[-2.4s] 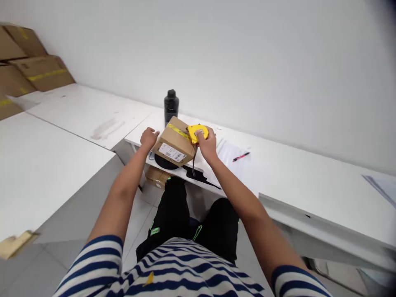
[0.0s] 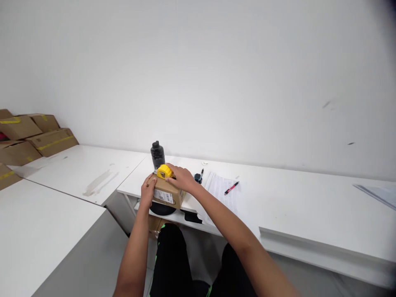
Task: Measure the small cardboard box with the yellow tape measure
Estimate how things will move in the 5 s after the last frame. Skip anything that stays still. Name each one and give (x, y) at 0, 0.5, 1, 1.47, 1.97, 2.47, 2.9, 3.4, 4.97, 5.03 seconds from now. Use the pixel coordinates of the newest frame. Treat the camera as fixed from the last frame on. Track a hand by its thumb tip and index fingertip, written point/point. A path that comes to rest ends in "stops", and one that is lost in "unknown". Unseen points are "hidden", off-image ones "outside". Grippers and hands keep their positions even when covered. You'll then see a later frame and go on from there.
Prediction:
small cardboard box: (169, 191) (170, 189) (171, 190) (171, 188) (170, 191) (174, 185) (173, 183) stops
red and black pen: (231, 188) (231, 188) (231, 188) (231, 188) (231, 188) (231, 188) (242, 171) (259, 186) stops
right hand: (166, 178)/(166, 163) (162, 176)/(162, 170) (165, 172)/(167, 170) (172, 170)/(173, 176) (173, 169)/(176, 178) (228, 174)/(224, 169) (245, 178)/(242, 177) (246, 180)/(253, 190) (249, 184)/(258, 191) (249, 184)/(258, 190)

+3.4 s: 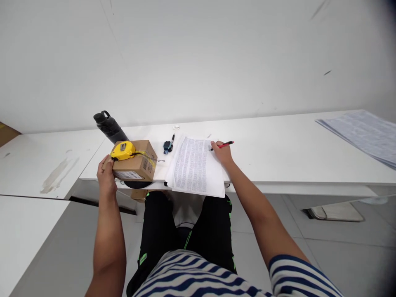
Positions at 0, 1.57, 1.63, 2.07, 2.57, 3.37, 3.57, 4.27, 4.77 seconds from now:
yellow tape measure: (123, 150) (123, 150) (123, 150) (123, 150) (123, 150) (131, 151) (126, 152) (114, 152) (149, 152)
red and black pen: (223, 145) (225, 144) (225, 145) (226, 145) (225, 144) (201, 154) stops
left hand: (113, 160)/(109, 156) (114, 158)/(110, 154) (115, 157)/(111, 154) (116, 156)/(112, 152) (115, 157)/(113, 153) (114, 161)/(112, 156) (114, 162)/(109, 156) (117, 163)/(114, 156) (117, 162)/(118, 156)
right hand: (212, 141)/(218, 150) (215, 145)/(223, 150) (215, 145)/(223, 150) (216, 144)/(223, 149) (217, 145)/(220, 150) (132, 147)/(142, 142) (118, 156)/(129, 150) (112, 156)/(104, 144) (146, 159)/(145, 144)

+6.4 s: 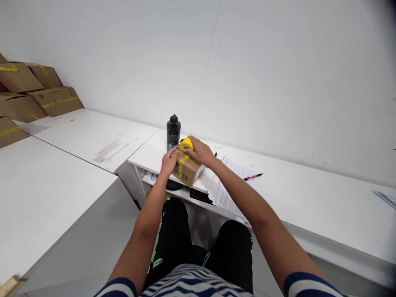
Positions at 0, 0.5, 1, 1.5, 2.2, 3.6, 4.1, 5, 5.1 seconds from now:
small cardboard box: (188, 166) (191, 163) (190, 162) (188, 167) (191, 163) (195, 164) (196, 164) (194, 159) (196, 164)
yellow tape measure: (186, 145) (221, 161) (218, 161) (189, 146) (213, 147) (192, 138) (191, 142) (209, 146) (193, 142)
left hand: (178, 152)/(177, 146) (178, 151)/(178, 147) (178, 151)/(178, 147) (177, 151)/(177, 147) (172, 156)/(172, 153) (188, 149)/(183, 143) stops
right hand: (186, 149)/(185, 141) (219, 166)/(219, 154) (216, 165)/(218, 153) (188, 149)/(189, 139) (219, 144)/(217, 144) (190, 141)/(191, 129) (191, 145)/(188, 133) (210, 151)/(209, 138) (193, 146)/(193, 134)

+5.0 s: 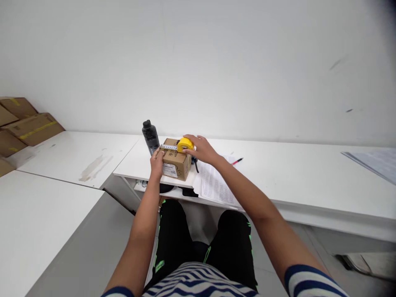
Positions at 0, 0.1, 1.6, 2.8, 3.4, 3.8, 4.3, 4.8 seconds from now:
yellow tape measure: (185, 145) (171, 145) (220, 177) (220, 177) stops
red and black pen: (236, 162) (236, 162) (242, 150) (252, 156) (254, 156) (255, 155) stops
left hand: (164, 151)/(162, 147) (164, 152)/(162, 148) (223, 176)/(218, 174) (223, 176)/(218, 176) (223, 177)/(219, 175) (224, 177)/(219, 174) (226, 178)/(216, 172) (226, 179)/(219, 175)
right hand: (184, 150)/(182, 138) (169, 148)/(167, 137) (243, 154)/(240, 153) (238, 157)/(240, 164) (239, 157)/(241, 164) stops

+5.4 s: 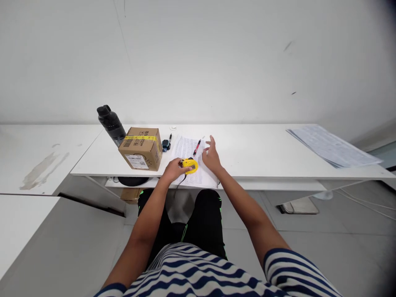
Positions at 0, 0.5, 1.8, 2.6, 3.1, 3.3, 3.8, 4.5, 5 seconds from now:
yellow tape measure: (189, 166) (196, 187) (183, 210) (139, 147) (193, 182) (189, 155) (166, 135) (167, 136) (169, 138)
left hand: (192, 169)/(185, 165) (189, 190)/(191, 181) (178, 219)/(181, 191) (123, 144)/(125, 152) (108, 168)/(96, 178) (118, 143)/(109, 153) (128, 137)/(124, 140) (133, 135)/(132, 131) (138, 134)/(134, 130)
right hand: (203, 151)/(207, 138) (194, 193)/(191, 178) (188, 212)/(176, 197) (140, 159)/(129, 139) (194, 193)/(181, 169) (189, 166)/(187, 141) (163, 137)/(162, 126) (161, 141)/(162, 128) (162, 144)/(162, 132)

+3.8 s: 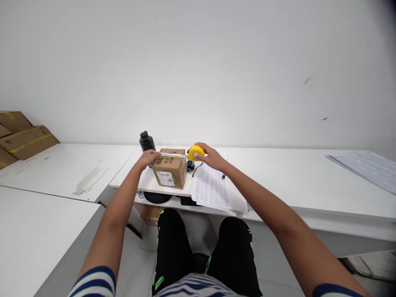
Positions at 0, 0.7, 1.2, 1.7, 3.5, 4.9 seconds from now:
small cardboard box: (170, 168) (170, 168) (173, 167) (174, 167) (175, 178) (170, 177)
yellow tape measure: (196, 153) (197, 154) (198, 157) (198, 160) (189, 170) (210, 164)
left hand: (164, 154)/(159, 156) (166, 152)/(165, 149) (171, 152)/(166, 148) (171, 151)/(167, 148) (164, 160)/(161, 156) (153, 159)/(154, 167)
right hand: (195, 155)/(194, 145) (192, 159)/(193, 148) (194, 161)/(193, 151) (194, 163)/(194, 153) (185, 172)/(185, 163) (202, 163)/(210, 155)

